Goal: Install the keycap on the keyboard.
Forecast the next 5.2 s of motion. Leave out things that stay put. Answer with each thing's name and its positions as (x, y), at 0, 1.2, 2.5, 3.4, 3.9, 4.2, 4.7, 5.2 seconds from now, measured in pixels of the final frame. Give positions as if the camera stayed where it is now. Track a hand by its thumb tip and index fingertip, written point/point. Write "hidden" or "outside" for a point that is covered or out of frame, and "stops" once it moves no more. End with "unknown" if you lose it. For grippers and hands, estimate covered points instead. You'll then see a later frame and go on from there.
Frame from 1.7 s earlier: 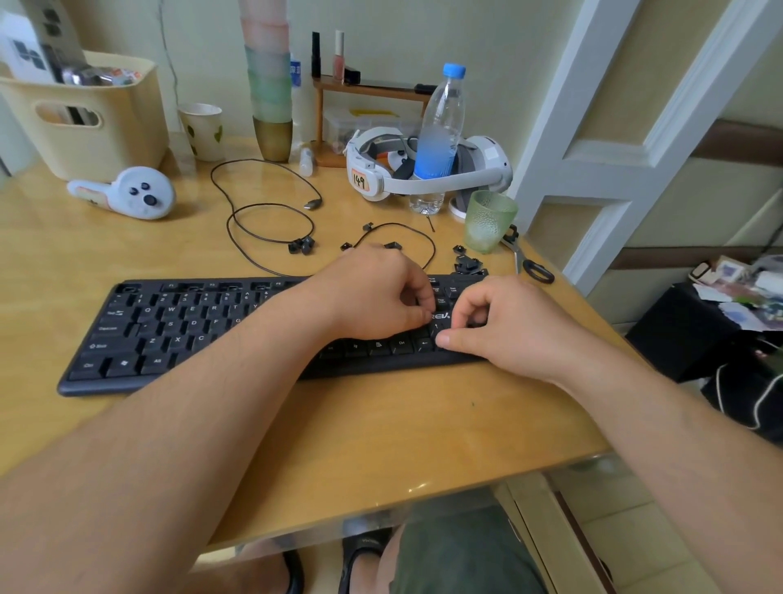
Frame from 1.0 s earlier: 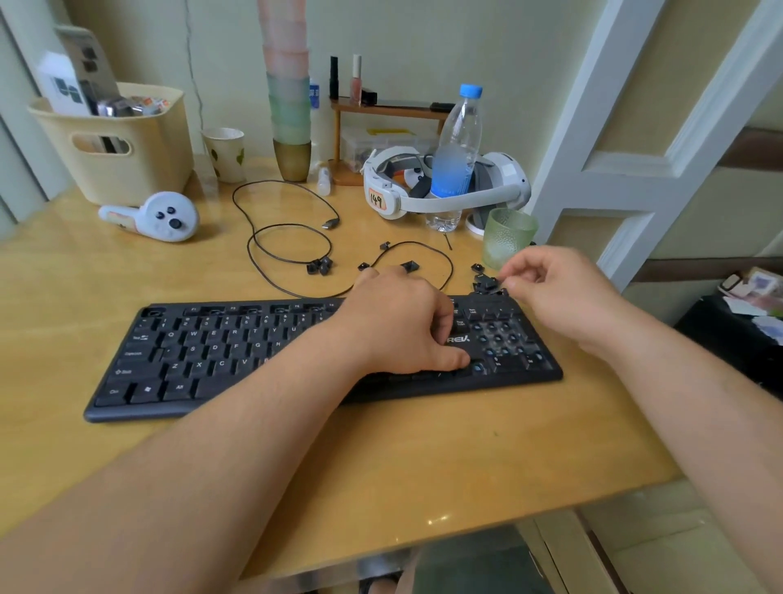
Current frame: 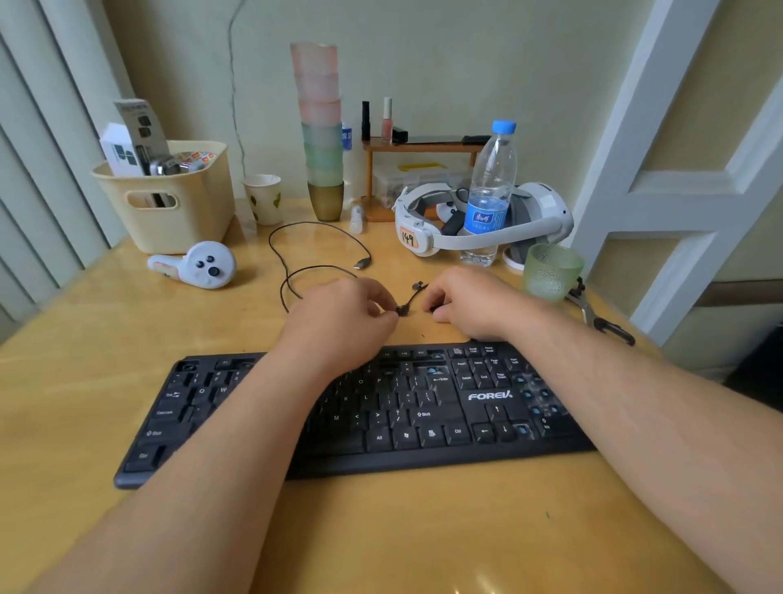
wide black keycap: (434, 307) (443, 295) (459, 291) (443, 309) (439, 355) (430, 365) stops
left hand: (393, 310)/(395, 308) (438, 297)/(440, 314) (447, 296)/(447, 298) (424, 294)/(426, 301) (399, 322)/(405, 323) (424, 352)/(419, 355) (430, 362)/(425, 360) (425, 356)/(416, 355)
right hand: (435, 314)/(424, 307) (451, 293)/(445, 271) (462, 297)/(454, 270) (439, 325)/(440, 303) (439, 359)/(442, 349) (434, 367)/(436, 363) stops

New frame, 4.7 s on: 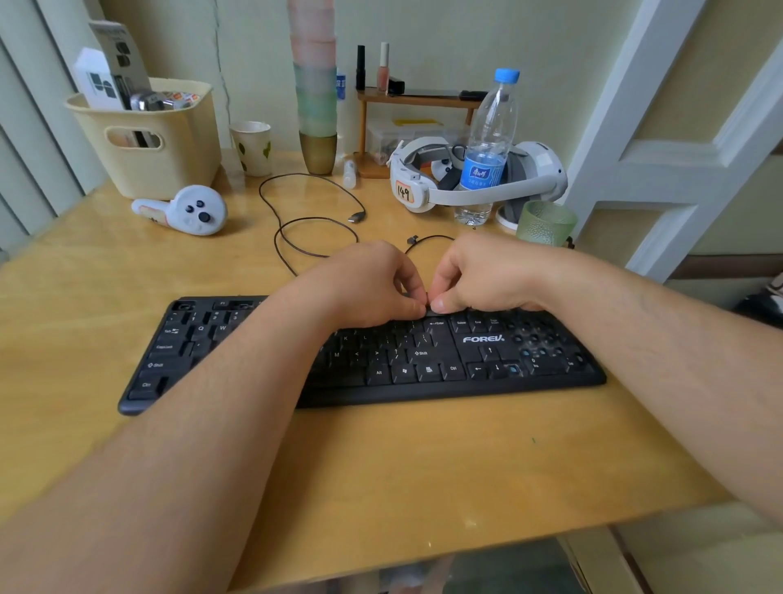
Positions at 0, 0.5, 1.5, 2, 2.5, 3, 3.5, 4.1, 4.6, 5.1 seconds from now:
small black keycap: (409, 265) (409, 265) (409, 265) (409, 265) (401, 264) (334, 212) (337, 217) (349, 226) (358, 237) (372, 258)
left hand: (427, 307)/(423, 304) (422, 301)/(414, 300) (404, 268)/(397, 271) (392, 268)/(388, 271) (314, 254)/(312, 262) (347, 240)/(336, 211) (347, 237)/(339, 214) (350, 243)/(347, 212) (363, 252)/(359, 236) (367, 272)/(368, 245)
right hand: (430, 309)/(434, 309) (434, 312)/(431, 307) (420, 312)/(436, 301) (421, 269)/(430, 265) (413, 262)/(399, 261) (343, 225)/(339, 210) (353, 220)/(346, 209) (367, 224)/(359, 210) (358, 243)/(350, 237) (373, 265)/(369, 255)

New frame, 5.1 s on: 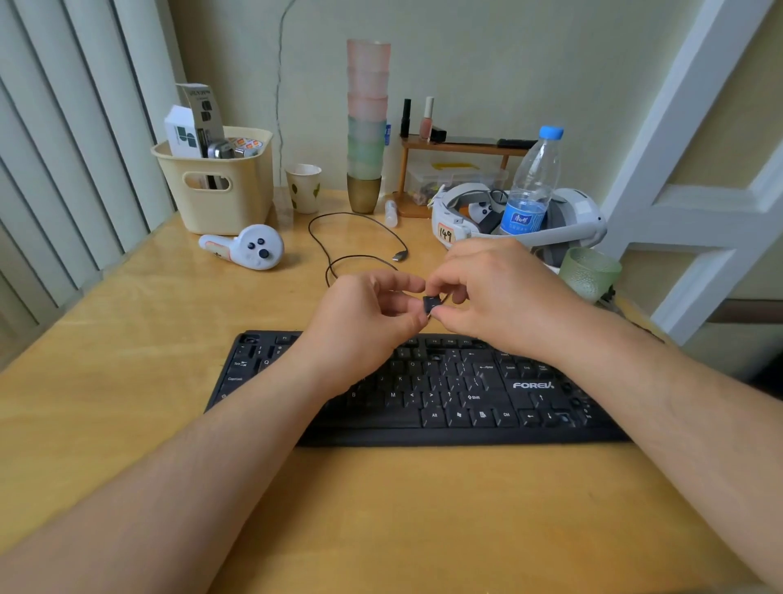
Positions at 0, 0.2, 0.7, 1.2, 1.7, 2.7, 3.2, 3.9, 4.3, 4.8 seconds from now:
small black keycap: (431, 304) (432, 306) (437, 347) (436, 351) stops
left hand: (423, 316)/(424, 290) (423, 320)/(426, 292) (406, 324)/(423, 310) (407, 349)/(439, 348) (407, 347)/(439, 352) (402, 339)/(433, 342) (391, 328)/(422, 331) stops
right hand: (431, 310)/(426, 300) (434, 312)/(428, 303) (434, 354)/(436, 343) (438, 352)/(436, 346) (437, 346)/(436, 346) (426, 348)/(428, 326) (432, 359)/(422, 346) (432, 346)/(423, 350) (434, 351)/(432, 352) (433, 356)/(437, 351)

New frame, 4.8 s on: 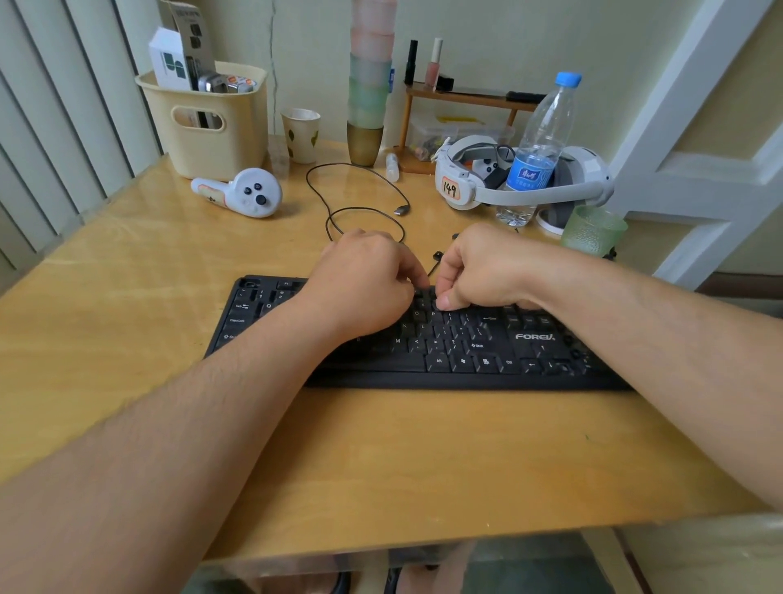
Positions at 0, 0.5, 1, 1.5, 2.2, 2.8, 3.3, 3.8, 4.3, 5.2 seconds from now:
small black keycap: (438, 256) (438, 256) (438, 256) (438, 256) (431, 257) (409, 219) (413, 224) (429, 230) (489, 292) (485, 292)
left hand: (399, 281)/(432, 283) (396, 278)/(430, 284) (400, 280)/(433, 287) (397, 278)/(430, 284) (394, 246)/(415, 242) (412, 226)/(405, 219) (411, 232)/(411, 215) (413, 236)/(429, 216) (415, 292)/(437, 283) (417, 292)/(433, 289)
right hand: (437, 306)/(441, 301) (435, 305)/(442, 300) (434, 305)/(444, 303) (437, 297)/(450, 283) (426, 256)/(429, 255) (412, 220)/(411, 217) (419, 236)/(415, 213) (434, 236)/(431, 233) (488, 292)/(487, 291) (485, 291)/(487, 293)

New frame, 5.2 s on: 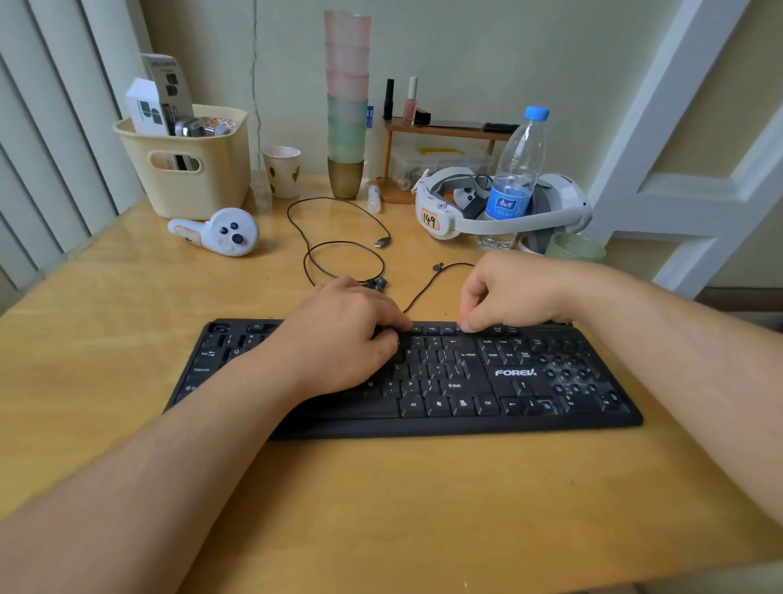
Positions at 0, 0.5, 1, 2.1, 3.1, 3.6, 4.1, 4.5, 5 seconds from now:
small black keycap: hidden hidden hidden hidden hidden hidden (377, 281) (374, 256) (363, 264)
left hand: (390, 331)/(409, 325) (392, 333)/(410, 325) (392, 333)/(412, 321) (395, 335)/(413, 321) (395, 334)/(411, 322) (393, 329)/(410, 317) (309, 284)/(329, 279) (329, 272)/(344, 266) (348, 262)/(363, 258)
right hand: (463, 325)/(464, 328) (460, 326)/(461, 327) (464, 322)/(466, 327) (467, 322)/(460, 329) (463, 328)/(462, 324) (462, 329)/(465, 324) (389, 285)/(363, 274) (378, 259)/(363, 245) (354, 279)/(365, 263)

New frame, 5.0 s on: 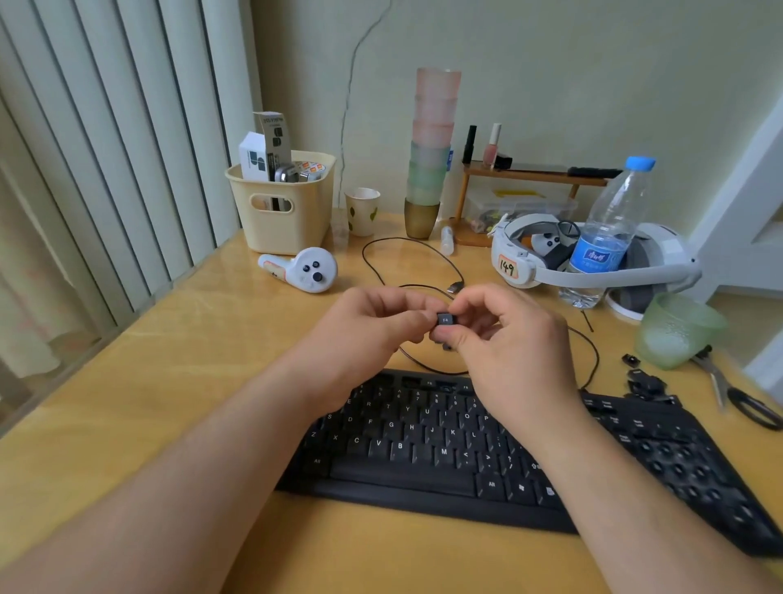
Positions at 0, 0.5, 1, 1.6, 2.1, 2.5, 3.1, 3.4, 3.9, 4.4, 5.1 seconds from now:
small black keycap: (444, 320) (436, 325) (433, 345) (386, 376) (381, 374) (381, 375) (382, 376) (381, 378) (386, 377) (392, 376) (396, 374)
left hand: (429, 317)/(444, 314) (427, 318)/(433, 319) (330, 322)/(345, 326) (323, 345)/(353, 353) (281, 334)/(323, 336) (288, 334)/(329, 338) (294, 338)/(335, 343) (297, 336)/(336, 342) stops
right hand: (433, 334)/(448, 320) (440, 333)/(428, 318) (435, 353)/(435, 350) (386, 384)/(387, 375) (385, 380)/(379, 379) (382, 379)/(381, 376) (383, 378)/(384, 378) (383, 386)/(383, 382) (391, 374)/(383, 377) (397, 368)/(387, 373) (398, 363)/(394, 363)

